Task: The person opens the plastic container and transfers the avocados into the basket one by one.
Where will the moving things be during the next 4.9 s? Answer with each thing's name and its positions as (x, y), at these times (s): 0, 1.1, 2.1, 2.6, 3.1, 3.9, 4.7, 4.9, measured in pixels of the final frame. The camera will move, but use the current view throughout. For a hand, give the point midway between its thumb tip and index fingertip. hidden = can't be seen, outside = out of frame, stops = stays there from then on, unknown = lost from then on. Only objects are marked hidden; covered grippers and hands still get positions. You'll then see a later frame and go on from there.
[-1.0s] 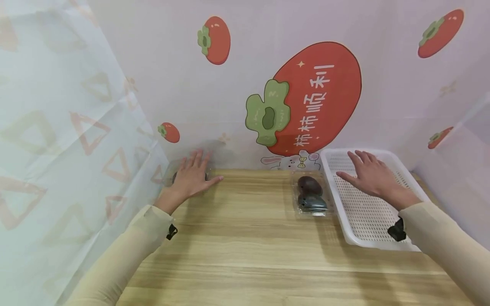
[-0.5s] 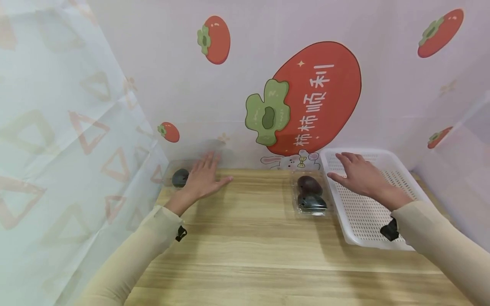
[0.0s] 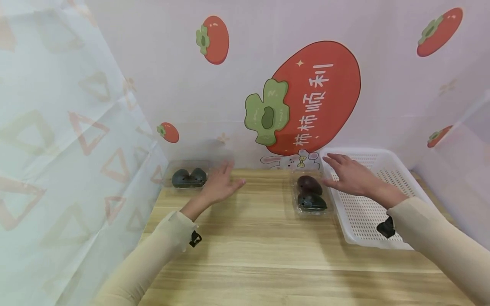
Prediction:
clear plastic clamshell container with avocados: (311, 194) (311, 194) (309, 193) (308, 193) (302, 194) (289, 199) stops
left hand: (239, 170) (277, 182) (301, 189) (298, 190) (291, 190) (277, 195) (264, 176) (265, 171)
right hand: (323, 171) (309, 188) (308, 198) (307, 199) (300, 199) (287, 204) (285, 192) (293, 189)

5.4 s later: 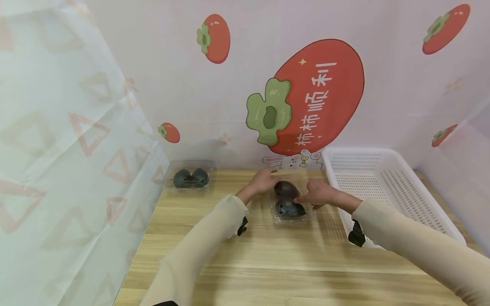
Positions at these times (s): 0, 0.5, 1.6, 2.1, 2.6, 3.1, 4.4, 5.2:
clear plastic clamshell container with avocados: (289, 201) (288, 201) (277, 200) (275, 201) (275, 200) (273, 201) (263, 198) (263, 198)
left hand: (280, 172) (278, 179) (257, 188) (253, 191) (259, 186) (260, 188) (246, 190) (241, 180)
right hand: (302, 202) (302, 203) (287, 193) (290, 191) (296, 193) (294, 196) (284, 189) (291, 193)

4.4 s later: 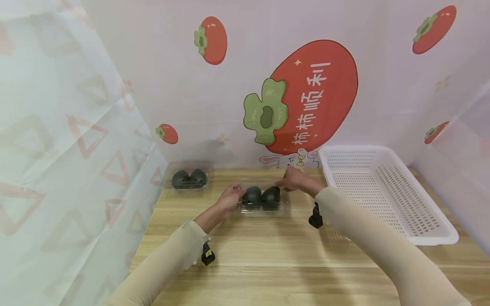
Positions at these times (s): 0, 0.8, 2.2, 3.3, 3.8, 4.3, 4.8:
left hand: (244, 189) (239, 180) (284, 206) (287, 212) stops
right hand: (281, 187) (289, 191) (293, 216) (291, 215) stops

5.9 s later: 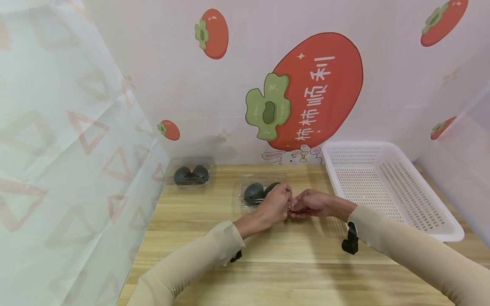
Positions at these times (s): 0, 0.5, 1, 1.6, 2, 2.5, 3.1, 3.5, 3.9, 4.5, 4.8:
left hand: (289, 205) (291, 206) (291, 205) (262, 187) (242, 183) (234, 193) (238, 208) (240, 210) stops
right hand: (291, 211) (291, 211) (291, 211) (298, 197) (293, 189) (273, 194) (258, 200) (251, 203) (248, 205) (245, 209) (244, 209)

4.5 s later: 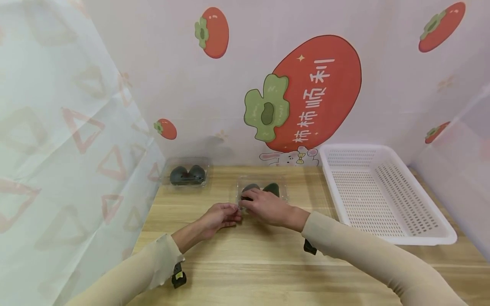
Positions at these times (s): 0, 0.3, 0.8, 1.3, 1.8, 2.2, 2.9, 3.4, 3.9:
right hand: (242, 210) (241, 210) (240, 210) (241, 211) (241, 211) (240, 209) (246, 205) (255, 203) (262, 203)

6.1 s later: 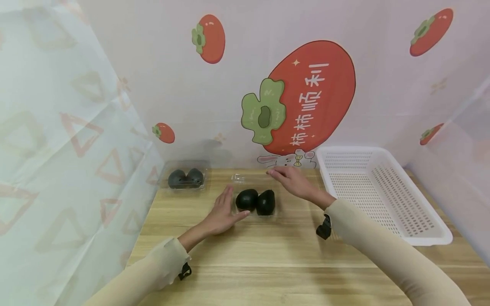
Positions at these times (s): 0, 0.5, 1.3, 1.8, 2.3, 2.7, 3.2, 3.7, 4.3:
left hand: (240, 199) (242, 200) (243, 201) (243, 202) (243, 204) stops
right hand: (268, 175) (268, 167) (269, 157) (272, 152) (275, 159) (275, 166) (275, 175) (274, 180) (276, 180)

